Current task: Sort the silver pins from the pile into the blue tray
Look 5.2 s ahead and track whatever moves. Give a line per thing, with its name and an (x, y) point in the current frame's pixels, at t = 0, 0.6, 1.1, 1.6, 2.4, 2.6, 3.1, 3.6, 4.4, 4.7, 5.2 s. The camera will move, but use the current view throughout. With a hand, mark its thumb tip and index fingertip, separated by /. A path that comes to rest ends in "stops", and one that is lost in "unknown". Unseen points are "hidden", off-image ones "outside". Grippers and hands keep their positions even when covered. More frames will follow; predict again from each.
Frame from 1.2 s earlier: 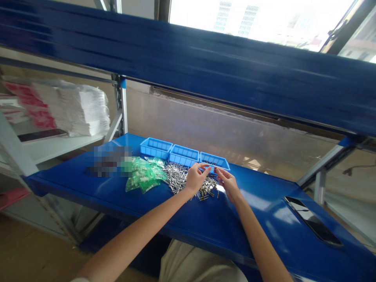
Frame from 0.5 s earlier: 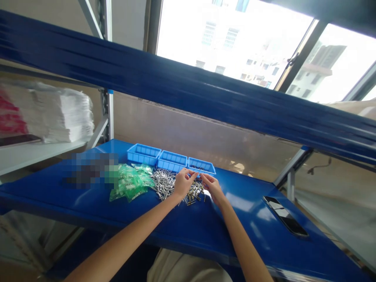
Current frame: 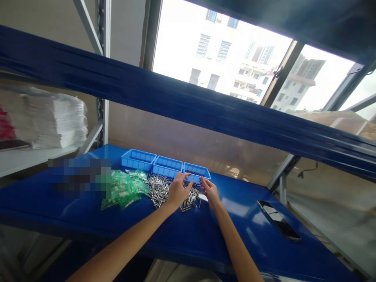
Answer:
left hand: (192, 181)/(192, 175) (189, 176)/(186, 180) (186, 172)/(189, 175) (191, 178)/(190, 179) (186, 176)/(184, 184) (186, 174)/(187, 182) (197, 202)/(193, 194) (194, 195)/(193, 195) (188, 189)/(186, 185) (188, 189)/(186, 188) (188, 189)/(188, 189)
right hand: (200, 178)/(198, 180) (197, 181)/(195, 183) (199, 181)/(197, 179) (200, 180)/(199, 178) (201, 178)/(201, 172) (198, 182)/(198, 181) (193, 190)/(196, 187) (194, 190)/(195, 190) (196, 189)/(196, 187) stops

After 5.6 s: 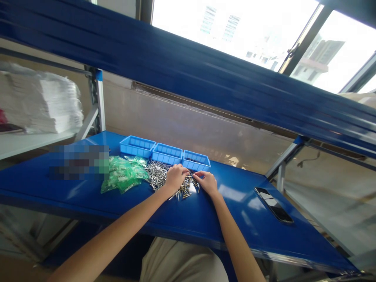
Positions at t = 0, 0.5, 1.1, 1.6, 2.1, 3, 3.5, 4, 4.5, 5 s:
small metal pin: (192, 174) (192, 171) (192, 169) (197, 167) hidden hidden hidden hidden hidden hidden
left hand: (188, 172)/(189, 173) (190, 172)/(189, 170) (190, 168)/(189, 168) (192, 179)/(190, 178) (194, 182)/(190, 182) (193, 171)/(191, 172) (192, 172)/(191, 170) (190, 167)/(188, 169) (189, 166)/(191, 168) (190, 169)/(191, 170)
right hand: (194, 175)/(194, 176) (194, 170)/(192, 172) (194, 170)/(191, 171) (199, 167)/(196, 168) (201, 167)/(199, 161) (196, 168)/(192, 172) (196, 168)/(193, 169) (196, 169)/(193, 169) (199, 167)/(197, 166) (198, 168)/(197, 168)

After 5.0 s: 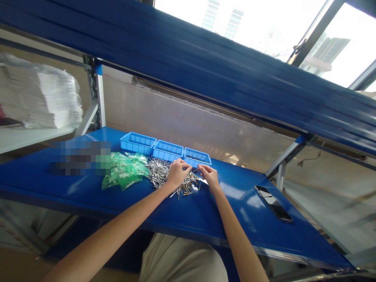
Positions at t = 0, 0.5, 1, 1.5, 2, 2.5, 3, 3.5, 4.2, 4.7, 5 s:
left hand: (191, 167)/(191, 167) (191, 171)/(188, 173) (188, 165)/(187, 168) (187, 164)/(189, 166) (189, 165)/(190, 169) (192, 167)/(189, 172) (189, 163)/(191, 165) (192, 172)/(190, 174) (187, 174)/(189, 174) (190, 173)/(189, 171) (190, 171)/(190, 173)
right hand: (199, 166)/(197, 166) (200, 161)/(198, 159) (188, 172)/(190, 168) (188, 175)/(189, 171) (190, 174)/(189, 172) (192, 172)/(191, 173) (192, 172)/(190, 172) (192, 175)/(194, 172) (193, 172)/(191, 171) (194, 169)/(193, 167) (195, 168)/(193, 165)

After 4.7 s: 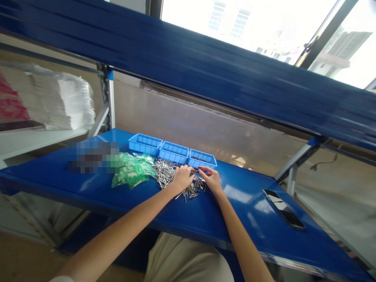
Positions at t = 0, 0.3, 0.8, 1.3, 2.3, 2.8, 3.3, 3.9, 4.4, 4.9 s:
left hand: (195, 174)/(194, 172) (196, 172)/(196, 174) (195, 167)/(195, 168) (198, 168)/(196, 170) (203, 201)/(200, 193) (199, 188)/(199, 188) (200, 190)/(200, 183) (191, 195)/(200, 183) (197, 176)/(196, 172) (195, 172)/(194, 171)
right hand: (200, 170)/(198, 168) (200, 169)/(198, 166) (198, 171)/(195, 169) (201, 167)/(198, 167) (203, 170)/(205, 171) (199, 176)/(202, 171) (199, 176)/(198, 176) (199, 175)/(199, 175) (199, 174)/(197, 173) (200, 169)/(198, 168)

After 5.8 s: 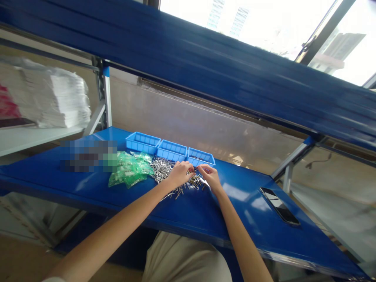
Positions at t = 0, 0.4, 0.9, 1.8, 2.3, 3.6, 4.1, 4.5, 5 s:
left hand: (195, 174)/(193, 173) (193, 168)/(190, 170) (190, 163)/(190, 165) (190, 166)/(189, 169) (190, 167)/(191, 167) (194, 176)/(192, 176) (197, 171)/(195, 171) (194, 164)/(194, 165) (197, 172)/(196, 175)

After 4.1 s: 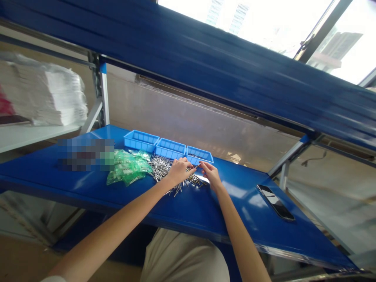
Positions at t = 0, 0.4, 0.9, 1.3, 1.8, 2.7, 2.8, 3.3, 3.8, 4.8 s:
left hand: (196, 169)/(193, 169) (193, 162)/(193, 163) (195, 170)/(195, 173) (193, 162)/(192, 169) (190, 162)/(189, 165) (189, 166)/(187, 168) (192, 167)/(190, 169) (200, 192)/(205, 186) (195, 178)/(197, 181) (189, 162)/(193, 161)
right hand: (201, 163)/(198, 163) (198, 165)/(194, 164) (197, 165)/(194, 165) (199, 164)/(195, 164) (202, 162)/(200, 162) (203, 162)/(201, 158) (203, 162)/(202, 161) (204, 167)/(203, 174) (197, 176)/(198, 173) (196, 175)/(195, 172)

